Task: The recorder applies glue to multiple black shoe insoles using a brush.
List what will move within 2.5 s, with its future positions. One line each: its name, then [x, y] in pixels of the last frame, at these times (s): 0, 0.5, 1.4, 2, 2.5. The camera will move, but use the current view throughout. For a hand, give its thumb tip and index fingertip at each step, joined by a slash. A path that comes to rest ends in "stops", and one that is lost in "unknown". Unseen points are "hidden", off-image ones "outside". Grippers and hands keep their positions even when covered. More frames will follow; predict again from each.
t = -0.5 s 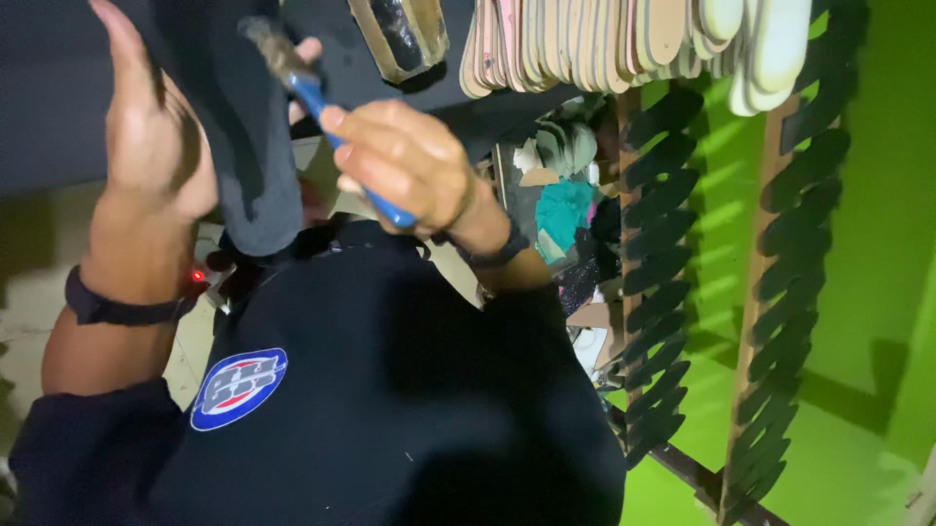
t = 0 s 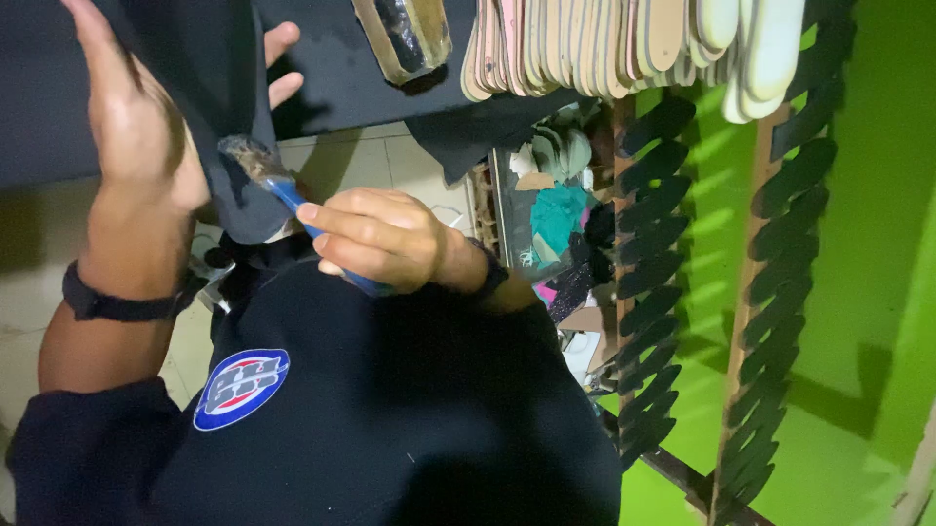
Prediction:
black shoe insole: [212, 95] [239, 114] [256, 114] [268, 117] [252, 122]
blue-handled glue brush: [301, 209] [372, 91] [356, 105] [337, 138] [313, 175]
left hand: [73, 49]/[210, 11] [110, 66]/[261, 32] [138, 61]/[263, 49] [169, 51]/[273, 26] [147, 50]/[240, 41]
right hand: [314, 261]/[326, 238] [379, 129]/[396, 92] [356, 137]/[377, 116] [364, 192]/[381, 166] [342, 232]/[358, 205]

